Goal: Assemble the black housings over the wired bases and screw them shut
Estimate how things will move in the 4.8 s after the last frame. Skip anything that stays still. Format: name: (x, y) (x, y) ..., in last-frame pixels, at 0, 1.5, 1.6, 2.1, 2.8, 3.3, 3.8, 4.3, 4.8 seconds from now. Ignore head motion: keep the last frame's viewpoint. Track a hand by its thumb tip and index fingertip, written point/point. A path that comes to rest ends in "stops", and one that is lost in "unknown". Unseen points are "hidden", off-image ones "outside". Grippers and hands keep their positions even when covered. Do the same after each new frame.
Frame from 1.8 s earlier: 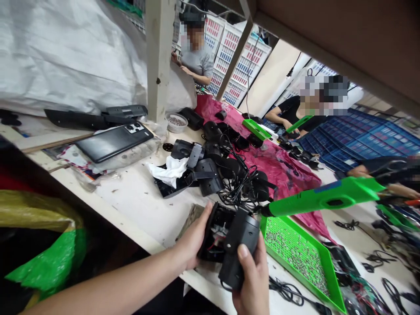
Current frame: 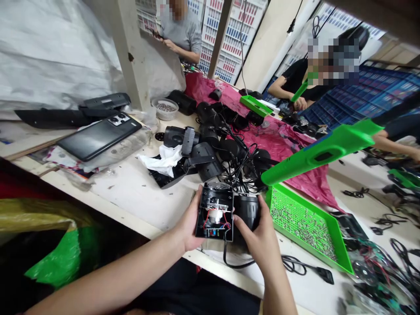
black wired base with power cord: (215, 214) (220, 220) (220, 220) (220, 220) (216, 217) (220, 222) (221, 223) (218, 220) (222, 223)
left hand: (204, 187)/(230, 198) (208, 190)/(232, 205) (208, 189)/(231, 205) (211, 188)/(234, 207) (210, 188)/(234, 202) (210, 192)/(233, 208) (212, 192)/(232, 206) (211, 189)/(234, 206) (211, 188)/(225, 198)
right hand: (237, 213)/(259, 195) (236, 223)/(233, 220) (235, 224)/(233, 221) (235, 222)/(233, 221) (239, 229)/(235, 222) (238, 233)/(234, 230) (238, 229)/(235, 230) (258, 221)/(252, 209) (240, 225)/(235, 227)

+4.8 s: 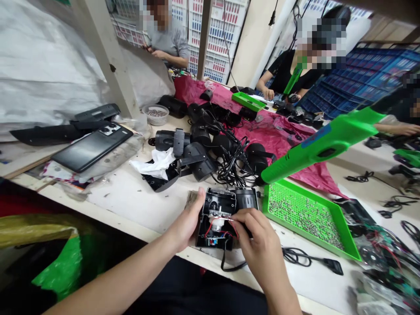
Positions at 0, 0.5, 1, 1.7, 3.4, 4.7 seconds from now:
left hand: (203, 186)/(220, 195) (216, 257)/(206, 192) (211, 245)/(208, 192) (214, 250)/(208, 192) unknown
right hand: (234, 220)/(229, 223) (229, 220)/(227, 222) (235, 222)/(228, 219) (231, 220)/(230, 226) (264, 233)/(261, 220) (232, 218)/(228, 223)

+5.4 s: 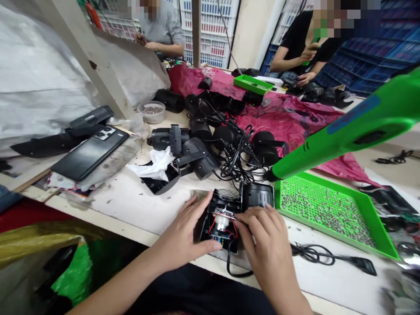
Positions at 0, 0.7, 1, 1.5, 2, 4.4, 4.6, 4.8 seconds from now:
black wired base with power cord: (221, 222) (222, 222) (222, 222) (223, 222) (223, 224) (215, 214) (214, 209) (212, 218)
right hand: (241, 223)/(236, 221) (241, 223)/(235, 223) (255, 242)/(251, 237) (243, 250)/(239, 248) (240, 248)/(233, 243) unknown

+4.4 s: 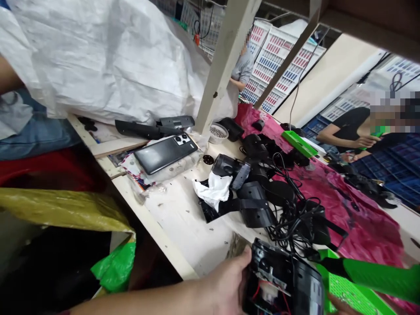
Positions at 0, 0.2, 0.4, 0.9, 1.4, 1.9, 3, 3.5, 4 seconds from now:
black wired base with power cord: (269, 284) (272, 278) (268, 290) (268, 297) (265, 291) (263, 300) hidden hidden hidden
crumpled white tissue: (214, 190) (214, 190) (214, 190) (214, 190) (281, 223) (267, 263) (278, 268) outside (215, 194)
left hand: (252, 242)/(279, 274) (252, 243)/(273, 255) (253, 243)/(270, 249) (251, 248)/(266, 256) (252, 244)/(264, 252) (256, 250)/(256, 246) unknown

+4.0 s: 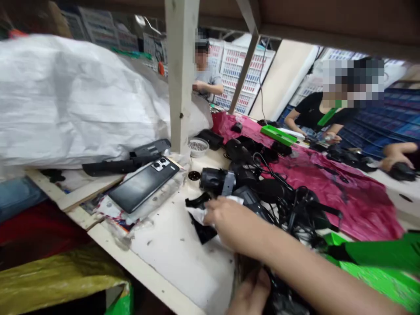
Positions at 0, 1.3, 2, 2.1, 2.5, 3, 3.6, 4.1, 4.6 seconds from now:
black wired base with power cord: hidden (279, 291) (279, 289) (282, 294) (284, 294) (282, 290) (292, 302) (276, 285) hidden
crumpled white tissue: (205, 213) (217, 212) stops
right hand: (219, 218)/(205, 226) outside outside outside outside outside outside outside outside

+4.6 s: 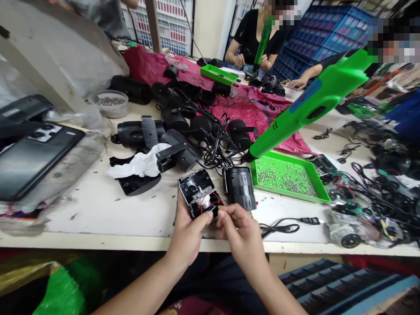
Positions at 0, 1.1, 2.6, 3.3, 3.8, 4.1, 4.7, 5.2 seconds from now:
black wired base with power cord: hidden (204, 196) (207, 199) (204, 200) (205, 201) (209, 205) stops
right hand: (222, 208)/(219, 215) (226, 210)/(221, 214) (241, 222)/(233, 214) (239, 227)/(230, 218) (241, 224)/(232, 217) (229, 200)/(226, 202) (224, 199)/(221, 203) (226, 202)/(223, 205)

